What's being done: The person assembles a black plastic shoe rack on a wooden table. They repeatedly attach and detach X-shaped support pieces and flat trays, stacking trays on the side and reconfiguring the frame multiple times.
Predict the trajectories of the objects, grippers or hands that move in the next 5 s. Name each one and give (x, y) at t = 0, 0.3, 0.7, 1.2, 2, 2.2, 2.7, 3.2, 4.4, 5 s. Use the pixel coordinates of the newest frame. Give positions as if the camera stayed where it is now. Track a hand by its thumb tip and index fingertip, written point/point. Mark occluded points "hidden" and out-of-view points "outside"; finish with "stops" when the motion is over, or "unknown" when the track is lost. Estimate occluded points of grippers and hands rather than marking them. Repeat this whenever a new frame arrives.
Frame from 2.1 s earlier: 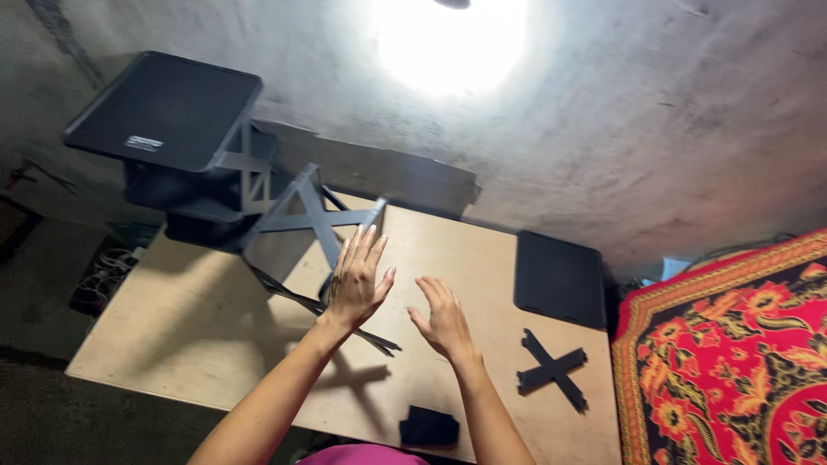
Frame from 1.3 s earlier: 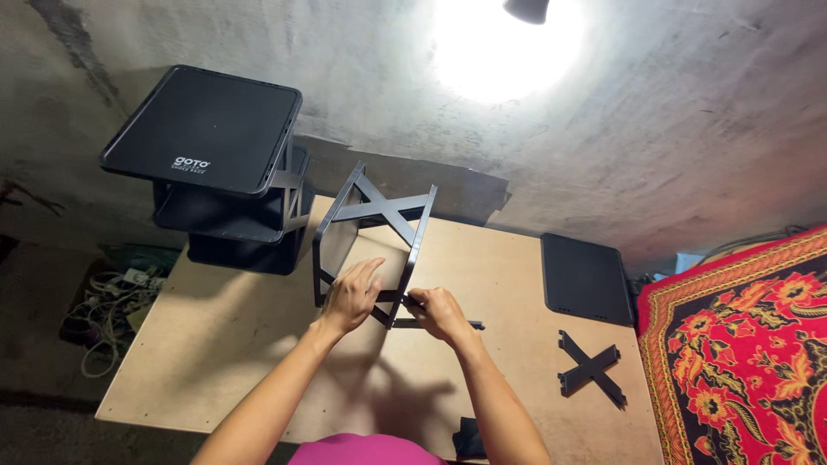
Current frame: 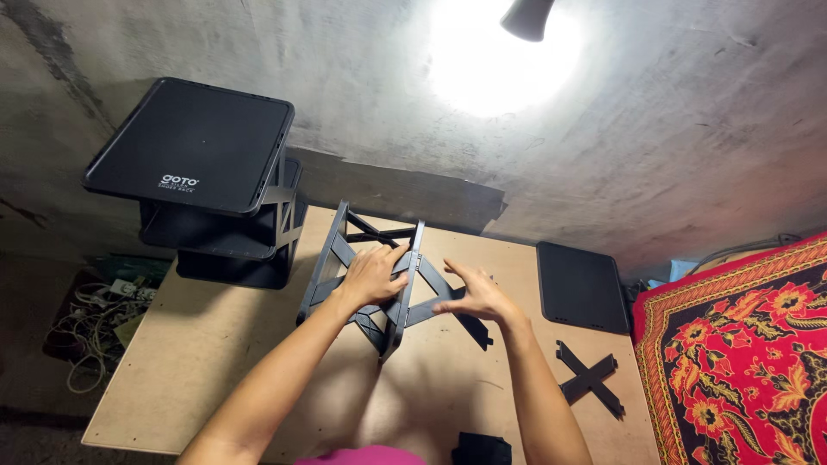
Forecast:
black X-shaped support: (451, 298) (450, 299) (449, 302) (456, 296) (500, 313) (538, 332) (591, 354) (592, 359) (591, 377) (591, 377)
black plastic tray: (404, 291) (404, 290) (402, 289) (401, 291) (401, 285) (401, 285) (401, 285) (401, 285) (407, 295) (424, 291)
black plastic tray: (324, 262) (324, 265) (321, 264) (320, 264) (310, 262) (310, 262) (310, 262) (310, 262) (326, 258) (336, 285)
black X-shaped support: (359, 278) (360, 278) (358, 278) (356, 278) (353, 276) (353, 276) (353, 276) (353, 276) (366, 280) (381, 284)
left hand: (407, 275)/(405, 243) (416, 285)/(409, 242) (415, 285)/(409, 242) (414, 288)/(409, 244) (475, 327)/(472, 297) (505, 342)/(508, 326) (566, 373)/(562, 355) (570, 384)/(563, 356) (399, 283)/(398, 263) (414, 280)/(404, 267)
right hand: (435, 308)/(445, 258) (438, 315)/(438, 278) (443, 316)/(445, 290) (455, 293)/(446, 275) (485, 315)/(494, 284) (518, 334)/(531, 301) (597, 382)/(602, 365) (602, 382)/(609, 363) (419, 298)/(427, 274) (421, 273)/(421, 257)

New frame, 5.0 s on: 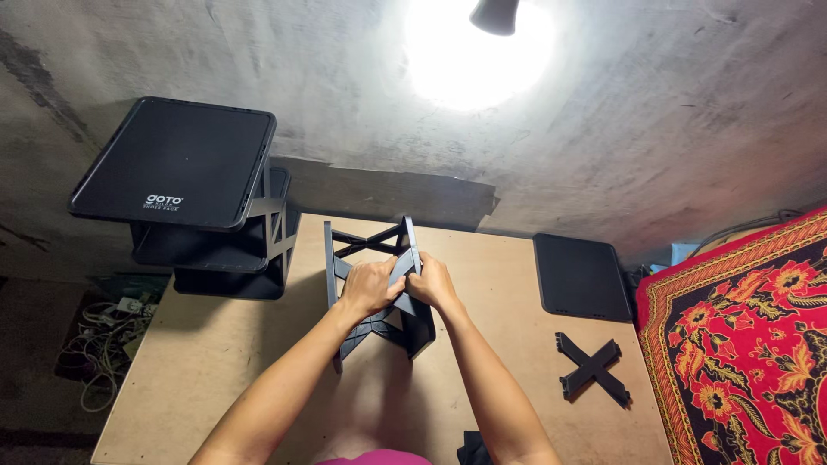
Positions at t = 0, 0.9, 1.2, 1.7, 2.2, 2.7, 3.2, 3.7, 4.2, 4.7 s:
black plastic tray: (417, 291) (417, 290) (424, 289) (420, 289) (421, 289) (440, 258) (437, 262) (436, 264) (431, 264) (429, 267)
black plastic tray: (331, 291) (330, 287) (330, 288) (332, 287) (336, 294) (358, 251) (360, 256) (360, 257) (354, 252) (352, 254)
black X-shaped support: (366, 243) (365, 242) (366, 243) (368, 242) (371, 243) (410, 193) (403, 233) (402, 237) (396, 237) (394, 241)
black X-shaped support: (372, 287) (371, 285) (373, 289) (375, 286) (380, 289) (396, 295) (400, 320) (401, 322) (393, 322) (389, 322)
black X-shaped support: (372, 324) (372, 326) (372, 325) (373, 322) (374, 324) (394, 237) (391, 233) (392, 229) hidden hidden
left hand: (404, 280)/(394, 267) (404, 280)/(391, 267) (398, 282)/(390, 273) (402, 272)/(392, 252) (350, 254)/(319, 236) (369, 250)/(350, 223) (367, 298)/(359, 283) (371, 276)/(338, 246) (406, 258)/(417, 216) (402, 241)/(413, 214)
right hand: (412, 272)/(412, 257) (415, 272)/(415, 256) (421, 272)/(418, 256) (412, 278)/(411, 250) (408, 240)/(411, 251) (444, 256)/(447, 250) (434, 302)/(438, 293) (433, 287)/(459, 268) (423, 271)/(433, 255) (443, 277)/(440, 265)

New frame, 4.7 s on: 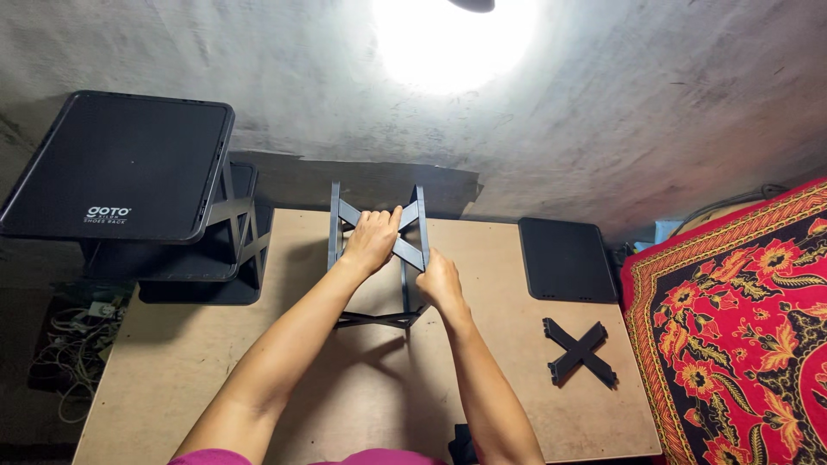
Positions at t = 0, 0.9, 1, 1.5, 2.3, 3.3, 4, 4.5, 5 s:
black plastic tray: (416, 258) (423, 260) (426, 262) (431, 265) (428, 263) (432, 248) (424, 270) stops
black plastic tray: (335, 248) (339, 251) (338, 250) (331, 249) (336, 259) (350, 236) (342, 265) (346, 253) (344, 256)
black X-shaped support: (379, 234) (381, 234) (384, 237) (379, 239) (390, 239) (396, 298) (383, 336) stops
black X-shaped support: (377, 319) (380, 323) (380, 324) (373, 325) (373, 325) (386, 269) (379, 284) (387, 291) (384, 283)
black X-shaped support: hidden hidden hidden hidden hidden (395, 193) (387, 234) stops
left hand: (387, 235)/(397, 206) (387, 239)/(395, 219) (386, 243)/(395, 222) (381, 236)/(391, 220) (382, 246)/(376, 195) (362, 277)/(350, 262) (357, 305)/(321, 272) (398, 261)/(391, 216) (398, 236)/(410, 211)
right hand: (430, 270)/(427, 257) (420, 232)/(426, 220) (426, 235)/(424, 223) (429, 235)/(427, 221) (429, 215)/(443, 198) (436, 276)/(440, 260) (419, 310)/(444, 283) (408, 271)/(438, 237) (427, 274)/(435, 256)

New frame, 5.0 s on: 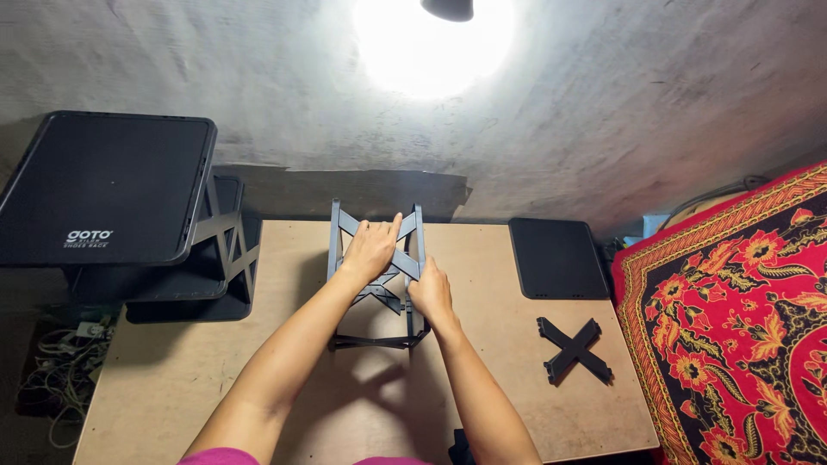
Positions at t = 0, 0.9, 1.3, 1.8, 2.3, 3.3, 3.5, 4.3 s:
black plastic tray: (419, 275) (424, 281) (424, 281) (424, 282) (418, 274) (419, 275) (420, 274) (439, 273)
left hand: (386, 242)/(397, 216) (381, 262)/(390, 219) (383, 247)/(390, 238) (386, 245)/(393, 228) (383, 244)/(388, 223) (379, 243)/(386, 223) (379, 247)/(386, 215) (372, 244)/(381, 233)
right hand: (418, 278)/(424, 259) (410, 251)/(413, 233) (422, 238)/(418, 228) (423, 242)/(422, 230) (430, 283)/(433, 266) (424, 282)/(426, 262) (418, 288)/(434, 253) (436, 239)/(434, 226)

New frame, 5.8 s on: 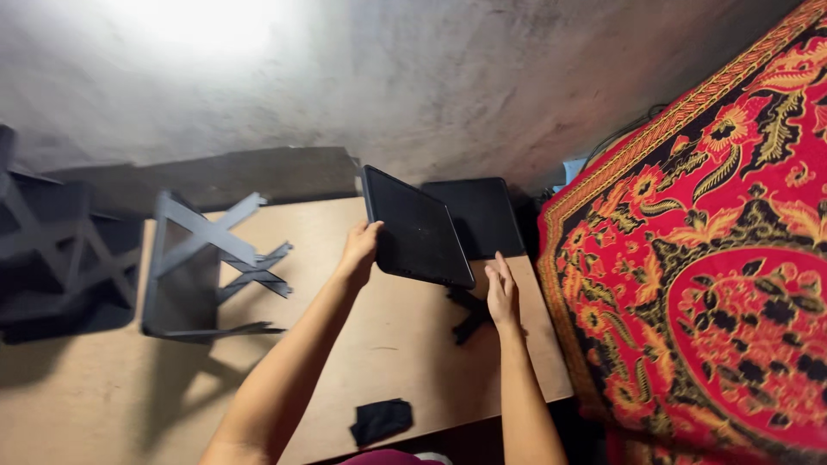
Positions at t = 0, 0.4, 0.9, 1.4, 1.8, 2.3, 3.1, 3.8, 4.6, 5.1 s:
black plastic tray: (416, 230) (456, 226) (462, 215) (471, 216) stops
black plastic tray: (181, 271) (181, 271) (181, 271) (181, 271) (181, 271) (190, 271) (208, 271) (226, 279) (223, 280) (213, 282)
black X-shaped support: (226, 332) (226, 332) (226, 332) (226, 332) (226, 332) (247, 331) (253, 348) (266, 354) (248, 360) (243, 358)
black X-shaped support: (255, 273) (255, 273) (255, 273) (255, 273) (255, 273) (258, 275) (275, 283) (291, 292) (285, 295) (280, 293)
black X-shaped support: (209, 232) (209, 232) (209, 232) (209, 232) (209, 232) (217, 232) (259, 247) (254, 254) (249, 260) (251, 261)
left hand: (382, 220)/(388, 222) (415, 229)/(406, 220) (430, 227)/(412, 212) (422, 235)/(407, 213) (320, 251)/(300, 222) (191, 280)/(157, 239) (202, 291)/(188, 248) (226, 240)/(220, 202) (226, 243)/(225, 201) (224, 245)/(211, 202)
right hand: (487, 266)/(494, 250) (512, 255)/(511, 252) (510, 240)/(514, 236) (469, 241)/(475, 228) (364, 252)/(369, 229) (230, 254)/(231, 214) (260, 263)/(252, 231) (250, 268)/(247, 241) (250, 272)/(249, 245) (245, 281)/(252, 233)

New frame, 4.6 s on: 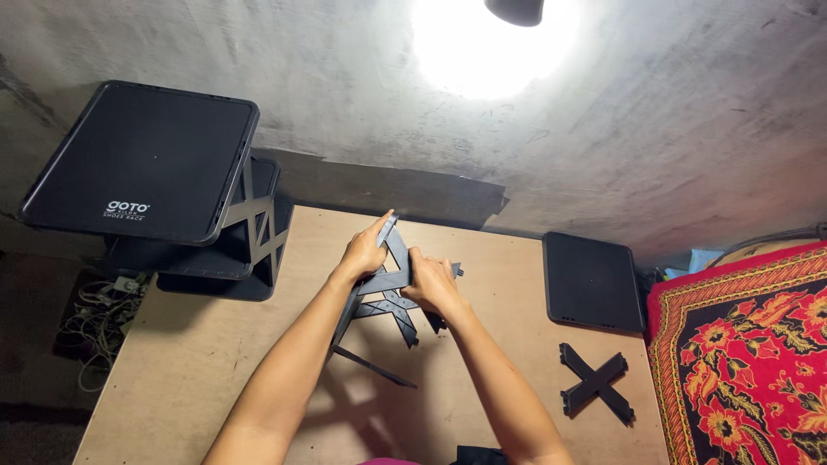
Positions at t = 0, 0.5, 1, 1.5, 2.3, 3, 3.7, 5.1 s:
black plastic tray: (364, 282) (360, 282) (367, 271) (377, 281) (375, 289) (375, 289) (375, 289) (385, 278)
black X-shaped support: (372, 367) (373, 366) (375, 359) (369, 369) (373, 372) (373, 372) (373, 372) (408, 335)
black X-shaped support: (394, 305) (393, 303) (401, 297) (408, 314) (402, 309) (402, 309) (402, 309) (408, 276)
black X-shaped support: (413, 275) (417, 277) (417, 273) (441, 288) (520, 320) (606, 367) (612, 385) (612, 385)
left hand: (382, 249)/(392, 209) (389, 253)/(381, 207) (357, 294)/(368, 259) (363, 308)/(368, 265) (493, 338)/(498, 317) (587, 391)/(583, 367) (560, 355)/(551, 323) (364, 314)/(382, 260)
right hand: (408, 286)/(413, 260) (401, 293)/(418, 249) (405, 288)/(416, 250) (436, 299)/(434, 254) (510, 342)/(554, 301) (619, 395)/(624, 375) (582, 371)/(589, 341) (390, 328)/(381, 306)

